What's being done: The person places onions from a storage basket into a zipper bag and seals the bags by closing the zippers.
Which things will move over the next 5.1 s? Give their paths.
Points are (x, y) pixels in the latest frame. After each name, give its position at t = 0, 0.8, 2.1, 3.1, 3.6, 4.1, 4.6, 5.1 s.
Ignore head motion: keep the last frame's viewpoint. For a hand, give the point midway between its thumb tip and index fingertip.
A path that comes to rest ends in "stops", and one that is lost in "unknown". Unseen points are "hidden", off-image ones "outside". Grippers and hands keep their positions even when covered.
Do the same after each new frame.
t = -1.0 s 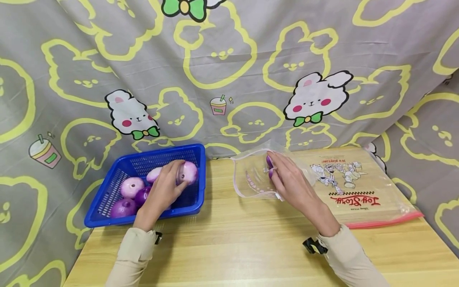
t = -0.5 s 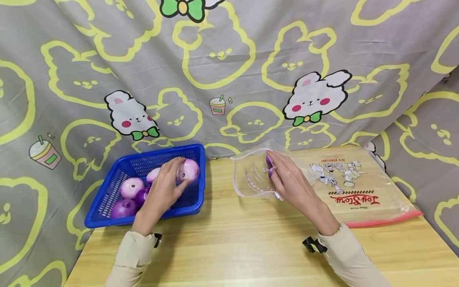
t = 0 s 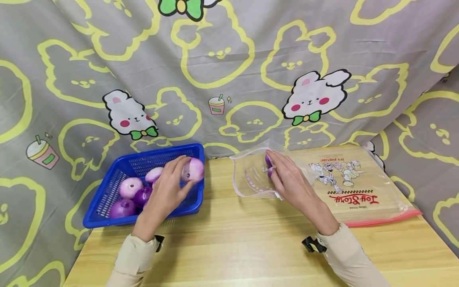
pale purple onion: (193, 170) (211, 173) (243, 179) (263, 176) stops
left hand: (193, 171) (210, 175) (244, 182) (242, 186) (230, 190) (219, 193) (205, 193) (186, 190)

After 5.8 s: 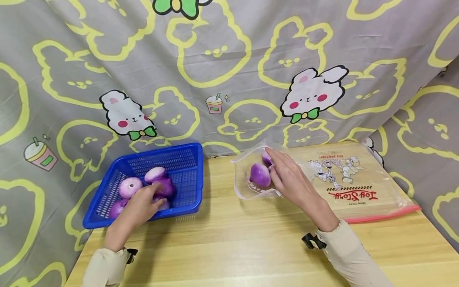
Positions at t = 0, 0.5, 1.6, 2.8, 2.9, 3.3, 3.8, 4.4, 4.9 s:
purple and white onion: (161, 204) (155, 205) (155, 194) (166, 185) (167, 185) (169, 184) (175, 183) (185, 182) (205, 181)
left hand: (163, 197) (156, 202) (151, 194) (161, 187) (162, 187) (165, 187) (171, 187) (182, 187) (200, 187)

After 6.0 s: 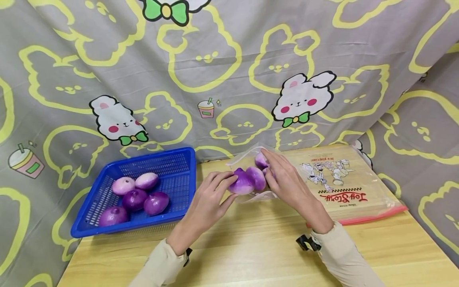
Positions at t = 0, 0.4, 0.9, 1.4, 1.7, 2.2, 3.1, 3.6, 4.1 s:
purple and white onion: (241, 183) (251, 174) (258, 169) (252, 163) (254, 162) (257, 181) (251, 185) stops
left hand: (238, 187) (248, 179) (254, 174) (252, 180) (260, 184) (251, 192) (238, 206) (233, 182) (234, 182)
right hand: (265, 160) (265, 160) (265, 160) (267, 159) (265, 160) (268, 158) (271, 156) (273, 155) (267, 144)

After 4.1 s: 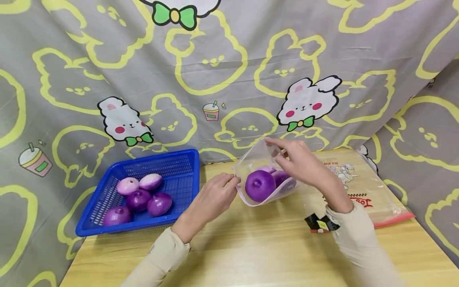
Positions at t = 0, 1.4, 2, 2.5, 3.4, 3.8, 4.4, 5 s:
clear zipper bag: (264, 172) (254, 177) (253, 183) (254, 184) (259, 180) stops
left hand: (238, 184) (227, 187) (221, 196) (224, 196) (190, 201) (172, 199) (163, 201) (163, 196)
right hand: (271, 147) (267, 168) (253, 183) (250, 187) (251, 175) (254, 174) stops

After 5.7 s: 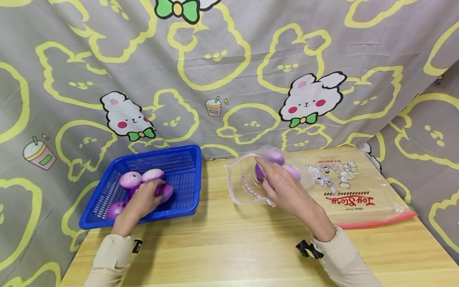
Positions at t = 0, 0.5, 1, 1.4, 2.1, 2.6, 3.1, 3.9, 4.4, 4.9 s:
purple onion: (164, 191) (165, 187) (167, 183) (170, 179) (185, 174) (198, 178) (227, 184) (240, 187) (248, 184) (248, 184)
left hand: (164, 190) (164, 186) (166, 183) (169, 180) (186, 177) (200, 184) (232, 189) (243, 192) (246, 196) (240, 196)

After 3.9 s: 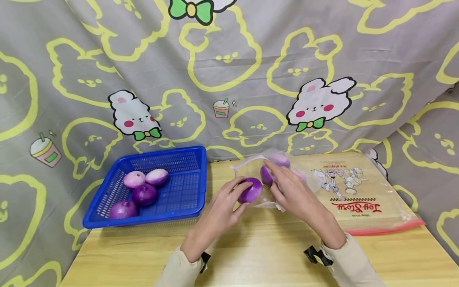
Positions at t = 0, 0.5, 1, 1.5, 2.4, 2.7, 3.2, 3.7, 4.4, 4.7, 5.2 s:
purple onion: (250, 190) (259, 187) stops
left hand: (251, 195) (253, 199) (247, 199) (225, 188) (163, 186) (148, 188) (147, 192) (147, 194) (146, 193) (146, 193) (147, 189)
right hand: (269, 171) (271, 170) (266, 174) (258, 179) (260, 179) (260, 177) (262, 176) (265, 174) (268, 172) stops

